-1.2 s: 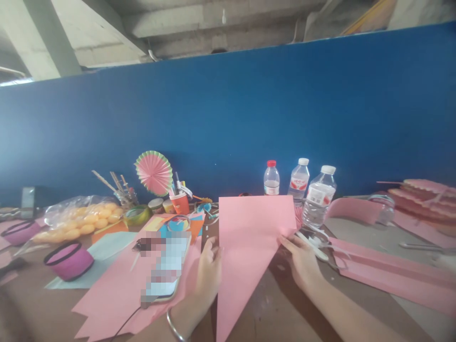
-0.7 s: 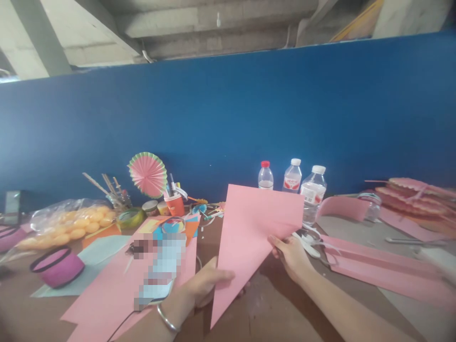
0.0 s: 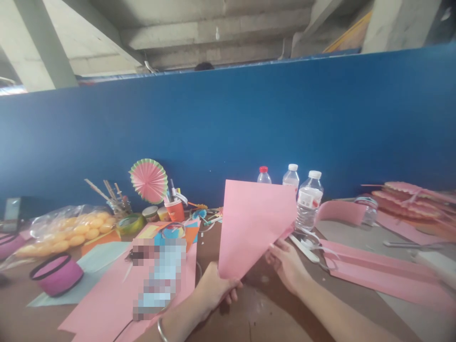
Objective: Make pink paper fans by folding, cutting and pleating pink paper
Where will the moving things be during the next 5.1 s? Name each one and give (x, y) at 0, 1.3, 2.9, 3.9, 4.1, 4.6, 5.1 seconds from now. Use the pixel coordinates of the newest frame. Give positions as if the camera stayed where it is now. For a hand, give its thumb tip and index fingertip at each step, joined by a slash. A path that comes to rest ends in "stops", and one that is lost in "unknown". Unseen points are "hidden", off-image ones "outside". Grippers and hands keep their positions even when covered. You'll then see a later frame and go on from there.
pink paper sheet with diagonal edge: (252, 220) (255, 221) (244, 266) (242, 201) (242, 197) (239, 188) (238, 195)
left hand: (242, 279)/(239, 285) (239, 269)/(231, 287) (224, 254)/(225, 248) (203, 189)/(200, 182) (205, 201)/(199, 191) (199, 191)/(196, 187) (185, 195)/(188, 190)
right hand: (266, 245)/(264, 246) (305, 219)/(300, 225) (275, 245)/(272, 237) (298, 185)/(299, 175) (298, 188)/(296, 178) (298, 184)/(298, 176) (298, 184)/(299, 181)

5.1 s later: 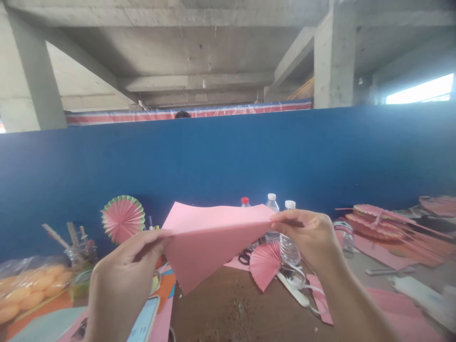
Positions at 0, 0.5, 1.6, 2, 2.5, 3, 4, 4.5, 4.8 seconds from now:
pink paper sheet with diagonal edge: (214, 239) (206, 266) (234, 303) (242, 310) (242, 311) (240, 313) (243, 314) stops
left hand: (159, 244)/(164, 237) (170, 242)/(169, 245) (224, 273)/(233, 268) (224, 280)/(240, 266) (225, 287)/(242, 267) (223, 279)/(240, 261) (230, 282)/(244, 266) (229, 279)/(241, 265) (231, 278)/(242, 270)
right hand: (269, 224)/(271, 221) (268, 222)/(269, 224) (242, 257)/(237, 259) (243, 252)/(243, 264) (242, 254)/(241, 263) (237, 261)/(238, 261) (240, 269)/(246, 270) (247, 260)/(239, 266) (248, 262)/(244, 271)

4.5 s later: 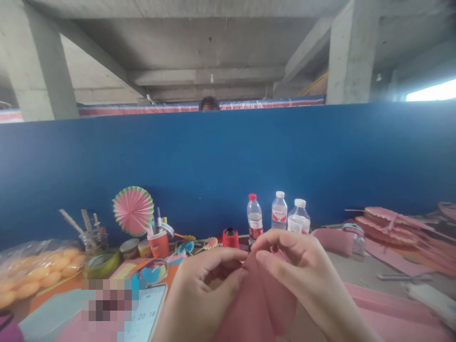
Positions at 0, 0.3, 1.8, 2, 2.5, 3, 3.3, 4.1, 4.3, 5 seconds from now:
pink paper sheet with diagonal edge: (259, 304) (260, 304) (245, 303) (241, 305) (243, 310) (237, 313) (235, 320) (237, 323) stops
left hand: (243, 271)/(255, 258) (244, 269)/(255, 263) (245, 261)/(251, 258) (242, 261)/(248, 260) (246, 267)/(250, 266) (241, 265)/(246, 268) (241, 270)/(246, 278) (239, 277)/(246, 285) (237, 279)/(243, 288) (235, 278)/(244, 287)
right hand: (261, 253)/(253, 259) (262, 255)/(258, 263) (254, 245)/(255, 254) (255, 242)/(257, 251) (259, 247)/(259, 255) (261, 247)/(261, 256) (261, 261)/(255, 267) (264, 261)/(261, 277) (266, 260)/(265, 281) (269, 266)/(259, 274)

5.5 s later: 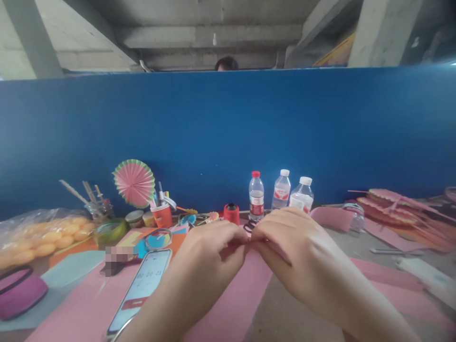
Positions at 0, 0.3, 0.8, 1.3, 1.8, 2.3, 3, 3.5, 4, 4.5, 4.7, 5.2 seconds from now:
pink paper sheet with diagonal edge: (239, 294) (235, 291) (236, 292) (237, 284) (240, 270) (238, 276) (241, 278) (238, 262) (240, 264) (251, 267) (256, 276) (256, 281)
left hand: (234, 245)/(247, 250) (233, 245)/(240, 253) (237, 242)/(248, 249) (228, 242)/(237, 250) (229, 233)/(236, 236) (240, 233)/(240, 229) (234, 233)/(241, 238) (231, 227)/(235, 229) (226, 224)/(234, 228) (235, 232)/(241, 224) (241, 236)/(248, 230) (234, 234)/(239, 229)
right hand: (260, 236)/(260, 253) (265, 233)/(265, 251) (258, 236)/(254, 251) (263, 233)/(256, 246) (260, 231)/(255, 242) (258, 232)/(249, 241) (255, 234)/(252, 244) (253, 227)/(245, 233) (251, 224)/(244, 230) (254, 217)/(248, 220) (255, 218)/(254, 229) (253, 214)/(251, 224)

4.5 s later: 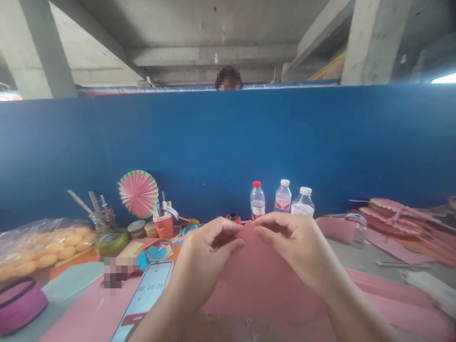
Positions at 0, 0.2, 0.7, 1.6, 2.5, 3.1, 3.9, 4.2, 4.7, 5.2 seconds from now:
pink paper sheet with diagonal edge: (255, 277) (260, 287) (260, 292) (272, 309) outside outside outside outside outside outside
left hand: (239, 242)/(244, 235) (244, 246)/(251, 241) (237, 244)/(243, 239) (222, 293)/(225, 293) outside/(250, 321) outside/(251, 321) outside/(237, 307) outside/(235, 305) outside/(231, 303) (230, 341)/(235, 321)
right hand: (257, 227)/(251, 230) (258, 228)/(257, 239) (256, 225)/(254, 235) (284, 246)/(276, 244) outside/(247, 302) outside/(252, 289) (272, 322)/(259, 284) (270, 324)/(258, 286) (274, 328)/(255, 286) (261, 307)/(260, 308)

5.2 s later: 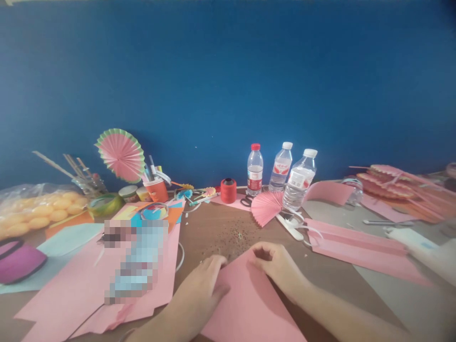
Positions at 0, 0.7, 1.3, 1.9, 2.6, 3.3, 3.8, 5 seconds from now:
pink paper sheet with diagonal edge: (248, 304) (250, 304) (258, 301) (257, 303) (259, 303) (259, 303) (263, 304) (276, 312)
left hand: (220, 285)/(225, 270) (220, 283)/(233, 262) (241, 314)/(251, 277) outside/(269, 319) outside/(272, 321) (244, 340)/(268, 320) outside/(267, 313) (224, 281)/(221, 279)
right hand: (250, 259)/(249, 260) (253, 252)/(249, 258) (261, 249)/(258, 256) (259, 255)/(252, 254) (253, 281)/(247, 238) (243, 252)/(240, 227) (301, 325)/(271, 253) (326, 259)/(314, 253)

